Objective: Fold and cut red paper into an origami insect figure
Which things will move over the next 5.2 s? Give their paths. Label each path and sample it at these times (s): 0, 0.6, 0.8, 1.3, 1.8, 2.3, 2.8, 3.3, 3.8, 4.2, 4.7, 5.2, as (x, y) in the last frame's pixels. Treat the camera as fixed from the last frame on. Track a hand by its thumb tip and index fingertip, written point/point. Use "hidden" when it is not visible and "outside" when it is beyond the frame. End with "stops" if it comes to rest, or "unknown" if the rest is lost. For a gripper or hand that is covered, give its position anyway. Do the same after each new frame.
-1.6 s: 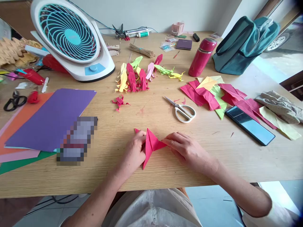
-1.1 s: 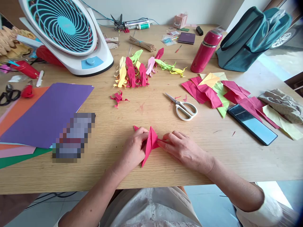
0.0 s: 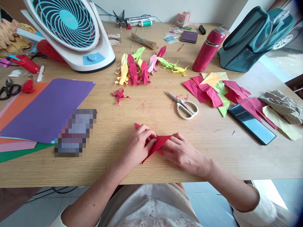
folded red paper: (156, 143) (160, 148) (160, 147) (162, 147) (155, 145) (160, 147) (155, 149) (160, 150) (167, 148) (161, 152) (159, 152) (164, 162)
left hand: (154, 139)/(156, 141) (156, 144)/(161, 142) (156, 152)/(162, 142) (168, 170)/(164, 143) (158, 166)/(168, 147) (158, 162)/(163, 142) (148, 155)/(147, 136) (156, 147)/(155, 138) (164, 144)/(158, 143) (164, 143)/(156, 146) (161, 141)/(155, 147) (167, 150)/(172, 129)
right hand: (165, 154)/(156, 152) (176, 164)/(167, 155) (174, 162)/(166, 151) (169, 165)/(168, 144) (146, 167)/(150, 142) (157, 157)/(162, 136) (157, 156)/(165, 136) (159, 156)/(168, 133) (177, 145)/(188, 125) (165, 140)/(166, 143) (173, 136)/(169, 140) (165, 136)/(162, 135)

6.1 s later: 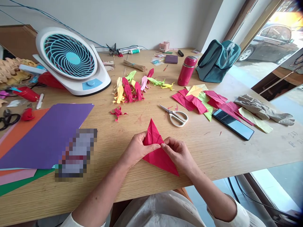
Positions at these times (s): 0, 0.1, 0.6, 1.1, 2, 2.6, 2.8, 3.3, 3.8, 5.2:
folded red paper: (157, 152) (156, 152) (150, 143) (149, 146) (148, 143) (149, 142) (149, 142) (149, 143) (148, 144) (147, 141)
white-handled scissors: (175, 115) (175, 115) (173, 115) (165, 128) (164, 140) (165, 138) (165, 138) (165, 137) (164, 136) (172, 121)
left hand: (163, 145)/(157, 142) (163, 145)/(157, 142) (154, 136)/(151, 134) (149, 132)/(148, 132) (147, 130)/(144, 130) stops
right hand: (160, 144)/(163, 151) (159, 145)/(163, 152) (175, 119)/(177, 116) (166, 132)/(166, 132) (163, 148)/(169, 149) (164, 146)/(170, 146) (165, 146)/(170, 146) (166, 145)/(172, 146) (166, 144)/(173, 145) (173, 127)/(177, 128)

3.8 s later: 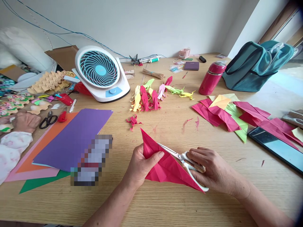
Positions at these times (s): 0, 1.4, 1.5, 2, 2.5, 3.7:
folded red paper: (164, 166) (162, 161) (163, 161) (167, 170) (172, 167) (175, 151)
white-handled scissors: (185, 160) (194, 139) (196, 137) (202, 137) stops
left hand: (166, 152)/(162, 151) (165, 149)/(161, 149) (166, 149)/(161, 148) (171, 158)/(166, 145) (175, 162)/(168, 139) (165, 154)/(169, 145)
right hand: (186, 168)/(194, 170) (194, 145)/(198, 146) (197, 143)/(201, 142) (194, 145)/(192, 144) (179, 157)/(180, 154) (185, 151)/(183, 148)

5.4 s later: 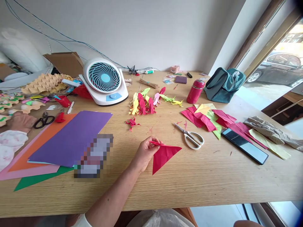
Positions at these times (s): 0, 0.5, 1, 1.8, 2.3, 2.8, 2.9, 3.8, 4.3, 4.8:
folded red paper: (163, 154) (160, 151) (161, 151) (160, 152) (157, 149) (163, 151) (163, 152) (165, 149) (165, 148) (166, 151)
left hand: (164, 146)/(159, 145) (162, 144)/(157, 142) (161, 145)/(157, 142) (166, 145)/(158, 143) (162, 143)/(159, 143) (157, 141)/(164, 144) (161, 141)/(163, 145) (162, 146)/(162, 141) (164, 144)/(162, 144) (166, 147)/(164, 145)

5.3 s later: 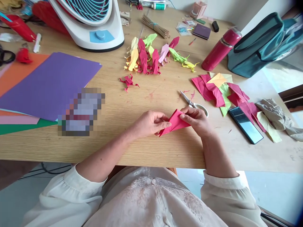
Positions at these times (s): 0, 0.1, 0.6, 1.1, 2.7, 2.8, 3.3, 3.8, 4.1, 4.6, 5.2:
folded red paper: (176, 122) (177, 120) (175, 120) (174, 120) (169, 104) (163, 95) (157, 92) (158, 93) (156, 94) (149, 93) (150, 95)
left hand: (173, 124)/(171, 124) (173, 124)/(171, 127) (170, 126)/(169, 131) (168, 126)/(168, 131) (165, 110)/(164, 114) (163, 106)/(161, 109) (159, 103)/(152, 108) (165, 108)/(159, 110) (166, 109)/(160, 113) (161, 106)/(157, 110) (167, 109)/(162, 113)
right hand: (179, 115)/(178, 118) (180, 114)/(180, 116) (179, 113)/(179, 117) (178, 114)/(177, 118) (208, 125)/(198, 128) (187, 101)/(182, 106) (160, 116)/(157, 119) (159, 114)/(163, 122) (157, 117)/(159, 120) (159, 116)/(160, 116) (164, 113)/(166, 118)

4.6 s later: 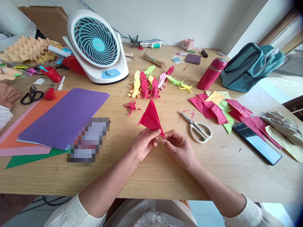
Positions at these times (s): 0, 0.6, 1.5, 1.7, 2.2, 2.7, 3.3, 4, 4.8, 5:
folded red paper: (151, 119) (151, 120) (155, 119) (157, 119) (161, 120) (163, 121) (151, 132) (153, 134) stops
left hand: (163, 131)/(159, 134) (169, 134)/(164, 137) (158, 125)/(153, 129) (155, 123)/(151, 127) (159, 126)/(154, 130) (162, 131)/(161, 121) (164, 139)/(162, 139) (154, 124)/(151, 125) (163, 134)/(157, 134) (160, 129)/(156, 130)
right hand: (161, 141)/(162, 140) (166, 137)/(169, 141) (167, 135)/(170, 140) (167, 135)/(171, 140) (165, 135)/(169, 139) (171, 131)/(174, 140) (165, 141)/(166, 147) (165, 140)/(169, 147) stops

